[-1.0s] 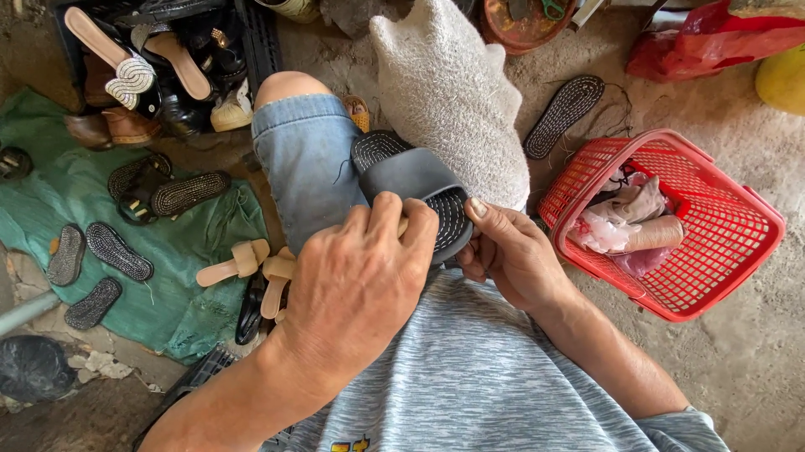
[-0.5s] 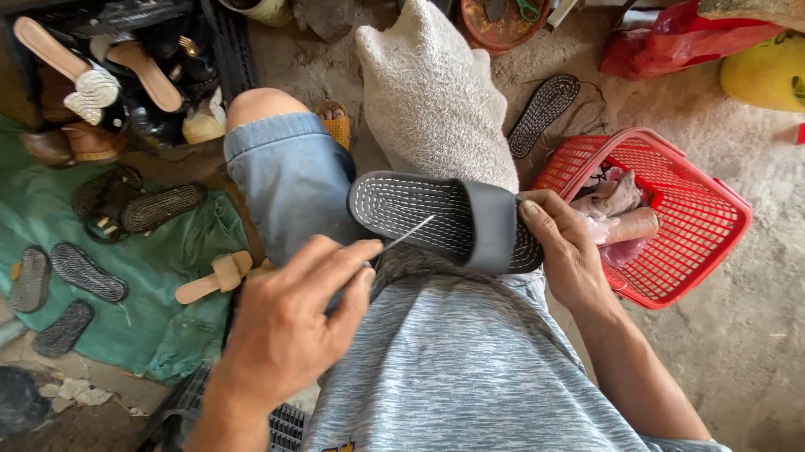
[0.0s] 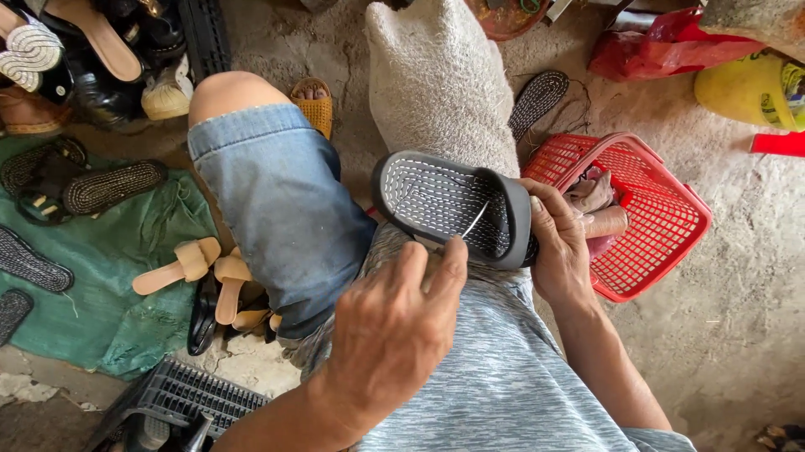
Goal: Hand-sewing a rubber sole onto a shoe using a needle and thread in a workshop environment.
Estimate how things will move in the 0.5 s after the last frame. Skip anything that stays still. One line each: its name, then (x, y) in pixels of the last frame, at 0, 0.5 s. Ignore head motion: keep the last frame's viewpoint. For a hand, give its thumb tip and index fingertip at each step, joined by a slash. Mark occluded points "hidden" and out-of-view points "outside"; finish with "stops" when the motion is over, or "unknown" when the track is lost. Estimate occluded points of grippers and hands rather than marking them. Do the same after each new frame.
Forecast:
left hand: (443, 269)/(456, 230) (461, 244)/(465, 206)

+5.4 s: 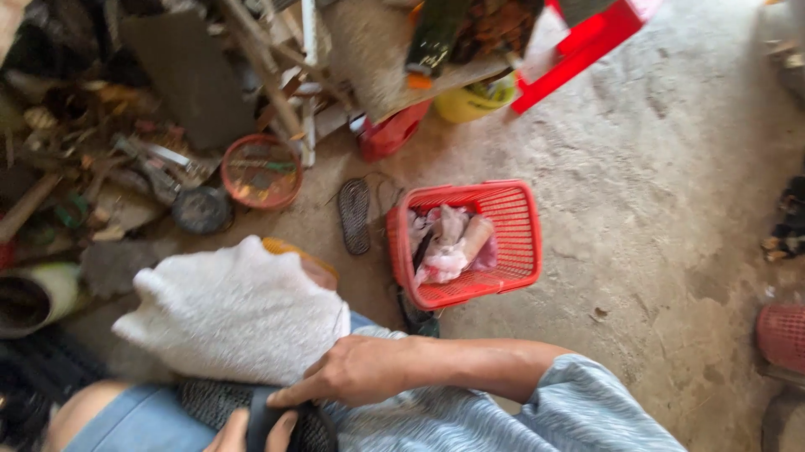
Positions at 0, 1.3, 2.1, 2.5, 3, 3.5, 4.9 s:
black slide sandal with white stitching: (258, 416) (260, 420) (259, 423) (258, 425) (248, 433) outside (260, 443)
sewing awl with metal needle: hidden hidden hidden (242, 449) outside outside outside
left hand: (290, 423)/(272, 424) (299, 416)/(260, 441) (291, 422)/outside (290, 429)/outside outside outside outside
right hand: (329, 394)/(281, 402) (310, 386)/(297, 390) (305, 383)/(257, 397) (294, 404)/(249, 404) outside/(242, 408) (246, 432)/(228, 422) (326, 433)/(308, 392)

